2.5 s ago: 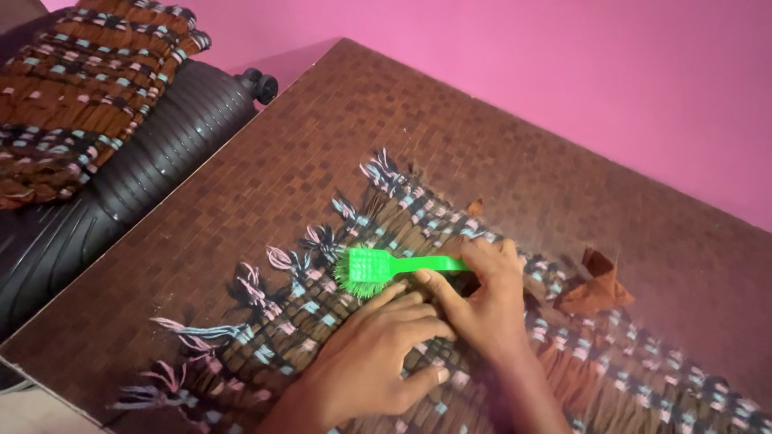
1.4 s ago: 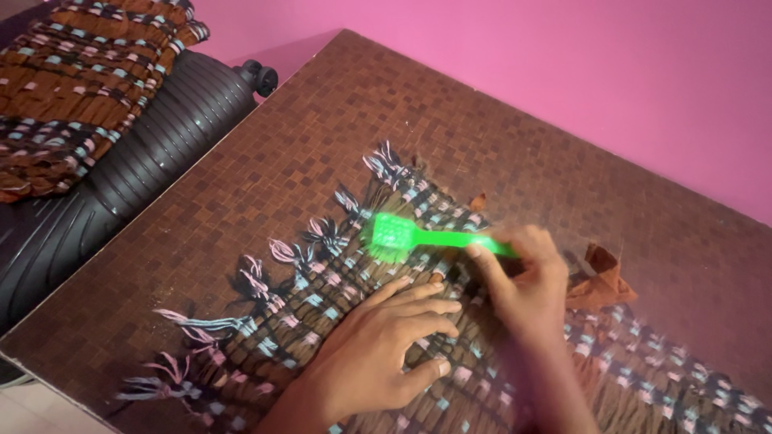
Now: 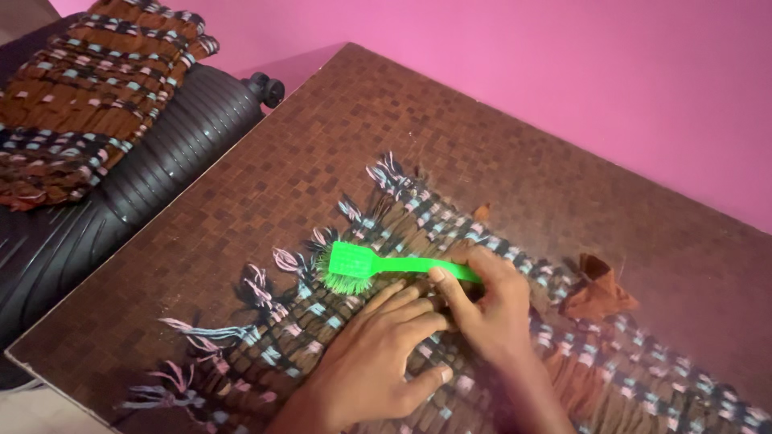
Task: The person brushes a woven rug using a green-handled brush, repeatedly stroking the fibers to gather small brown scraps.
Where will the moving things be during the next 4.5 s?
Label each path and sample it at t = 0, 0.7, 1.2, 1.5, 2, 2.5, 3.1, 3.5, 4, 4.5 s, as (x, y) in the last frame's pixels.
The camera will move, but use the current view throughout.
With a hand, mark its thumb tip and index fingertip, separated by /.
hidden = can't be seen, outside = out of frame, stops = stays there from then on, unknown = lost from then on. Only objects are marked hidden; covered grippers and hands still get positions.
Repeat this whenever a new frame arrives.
green scrubbing brush: (391, 264) (447, 230) (494, 212) (507, 205) (431, 248) (387, 277) (420, 247) (457, 226) (541, 206) (384, 266)
right hand: (440, 273)/(447, 264) (488, 239)/(510, 246) (529, 232)/(545, 236) (549, 229)/(551, 239) (481, 253)/(477, 265) (429, 283)/(441, 274) (456, 258)/(471, 248) (493, 246)/(512, 245) (553, 234)/(570, 241) (424, 273)/(434, 267)

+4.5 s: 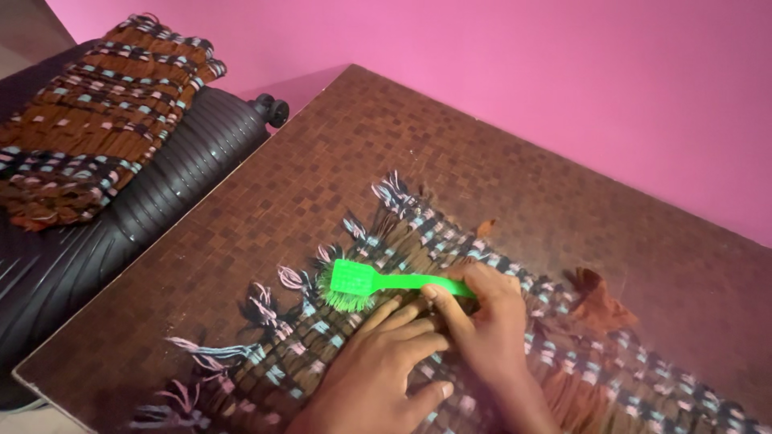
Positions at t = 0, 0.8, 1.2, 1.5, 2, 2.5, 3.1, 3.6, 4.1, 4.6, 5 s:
green scrubbing brush: (390, 282) (451, 233) (443, 247) (397, 282) (412, 260) (470, 222) (417, 280) (407, 299) (426, 285) (477, 241) (542, 216)
left hand: (443, 393)/(446, 343) (443, 394)/(448, 349) (442, 394)/(447, 349) (441, 396)/(447, 348) (442, 396)/(448, 350) (444, 397)/(447, 355) (441, 385)/(443, 348) (422, 378)/(452, 352) (434, 374)/(454, 344) stops
right hand: (429, 289)/(440, 283) (481, 256)/(501, 253) (486, 268)/(488, 267) (434, 288)/(448, 284) (444, 269)/(462, 258) (491, 247)/(512, 252) (460, 287)/(462, 290) (451, 303)/(464, 301) (466, 299)/(480, 296) (505, 260)/(520, 267) (547, 254)/(548, 268)

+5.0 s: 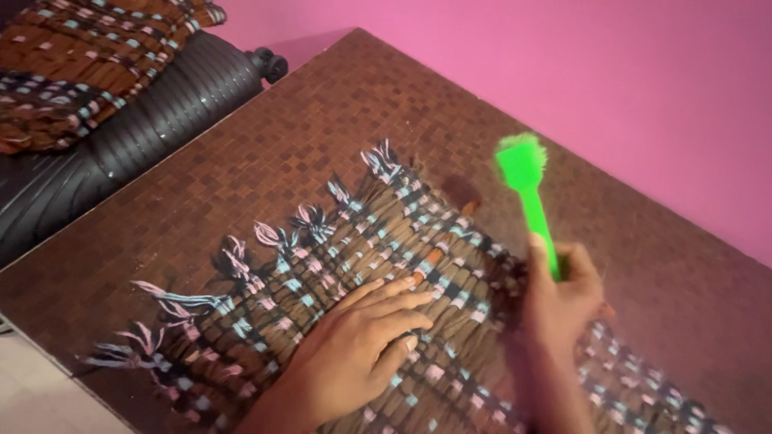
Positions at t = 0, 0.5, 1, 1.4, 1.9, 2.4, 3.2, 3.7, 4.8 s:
green scrubbing brush: (531, 201) (423, 272) (417, 284) (432, 271) (496, 232) (539, 224) (433, 280) (495, 240) (486, 251)
left hand: (404, 344)/(424, 325) (416, 367)/(422, 322) (415, 369)/(420, 353) (413, 364)/(418, 347) (416, 366)/(420, 349) (412, 366)/(417, 349) (413, 365)/(418, 348) (412, 364)/(420, 348) (400, 355)/(422, 344)
right hand: (532, 240)/(531, 255) (466, 282)/(463, 288) (456, 293)/(460, 297) (464, 285)/(470, 285) (516, 254)/(537, 255) (553, 247)/(568, 256) (464, 287)/(471, 283) (521, 256)/(538, 262) (522, 262)/(517, 271)

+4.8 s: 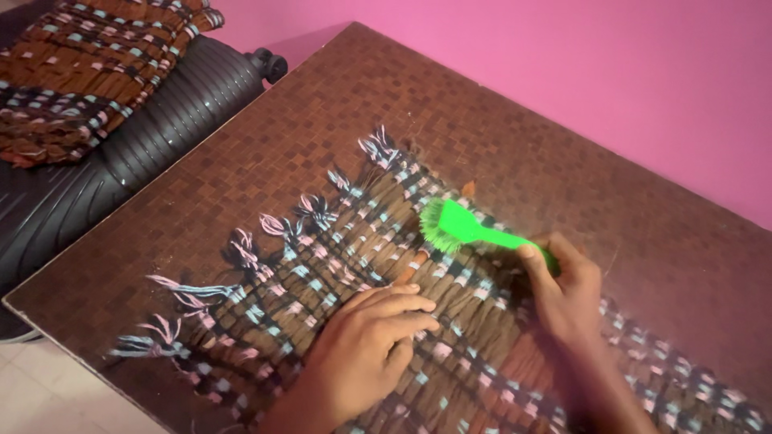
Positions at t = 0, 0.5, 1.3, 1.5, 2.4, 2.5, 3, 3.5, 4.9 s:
green scrubbing brush: (490, 236) (482, 260) (472, 275) (488, 263) (583, 233) (547, 251) (474, 302) (507, 274) (514, 280)
left hand: (408, 337)/(428, 325) (420, 369)/(434, 338) (441, 384)/(450, 357) (441, 383)/(451, 357) (439, 382)/(448, 358) (442, 380)/(450, 359) (441, 407)/(456, 382) (445, 403)/(458, 380) (433, 376)/(443, 359)
right hand: (525, 246)/(521, 254) (517, 279)/(530, 277) (501, 291)/(512, 297) (515, 276)/(524, 284) (600, 251)/(604, 271) (576, 269)/(573, 282) (501, 313)/(518, 314) (527, 289)/(530, 290) (536, 304)/(539, 277)

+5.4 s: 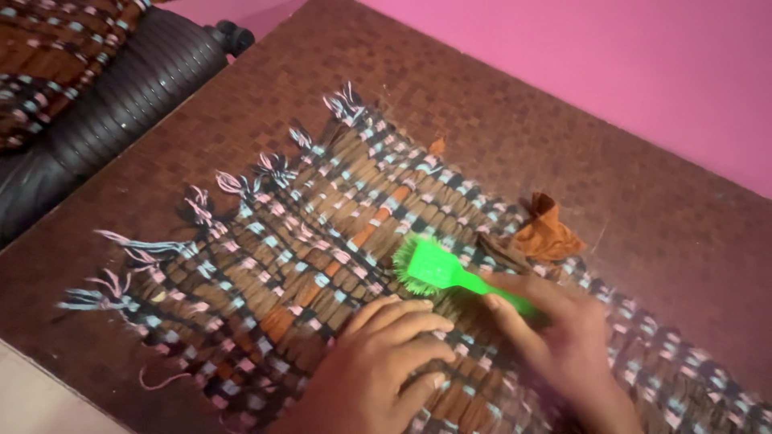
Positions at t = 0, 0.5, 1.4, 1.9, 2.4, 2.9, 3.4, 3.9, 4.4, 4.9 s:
green scrubbing brush: (467, 280) (475, 273) (553, 230) (488, 270) (499, 274) (556, 236) (595, 224) (504, 269) (624, 228) (470, 275)
orange-brown cloth scrap: (545, 233) (545, 233) (545, 233) (545, 233) (545, 233) (545, 233) (542, 238) (529, 239) (509, 258) (487, 256)
left hand: (432, 383)/(442, 357) (432, 374)/(437, 358) (427, 367)/(436, 349) (427, 368)/(435, 352) (427, 368)/(435, 352) (425, 364)/(432, 350) (421, 358)/(427, 343) (413, 342)/(418, 330) (412, 344)/(420, 331) (446, 359)/(457, 327)
right hand: (497, 304)/(496, 276) (493, 296)/(491, 277) (568, 247)/(580, 229) (513, 290)/(515, 271) (522, 287)/(518, 286) (577, 261)/(584, 253) (601, 243)/(619, 238) (534, 287)/(539, 264) (630, 261)/(633, 252) (497, 300)/(491, 272)

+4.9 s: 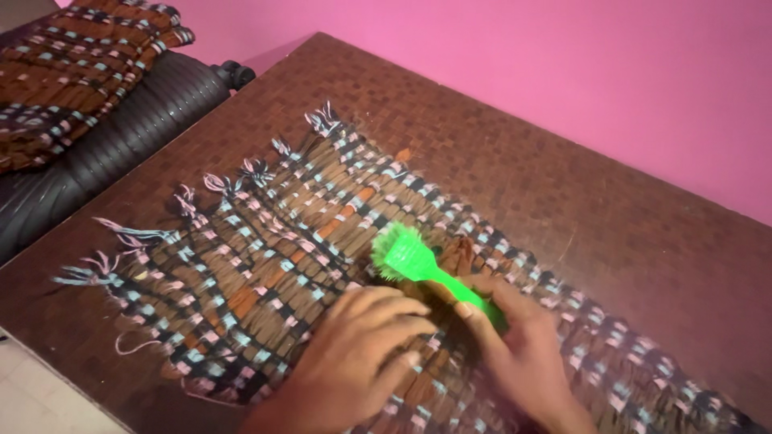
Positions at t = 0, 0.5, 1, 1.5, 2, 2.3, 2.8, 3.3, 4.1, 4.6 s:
green scrubbing brush: (443, 280) (537, 240) (528, 238) (452, 306) (460, 305) (460, 306) (513, 262) (574, 238) (490, 306) (515, 281)
orange-brown cloth scrap: (458, 262) (472, 241) (426, 195) (426, 201) stops
left hand: (415, 357)/(427, 327) (421, 260)/(410, 204) (454, 248)/(455, 209) (400, 241)/(416, 198) (411, 314)/(412, 267) (423, 329)/(404, 263) (419, 341)/(410, 271) (418, 340)/(413, 280) stops
right hand: (467, 303)/(463, 278) (548, 275)/(553, 259) (542, 277)/(546, 263) (483, 319)/(485, 299) (484, 315)/(492, 289) (487, 314)/(503, 298) (535, 281)/(562, 288) (586, 259)/(608, 269) (513, 311)/(537, 307) (534, 287)/(555, 282)

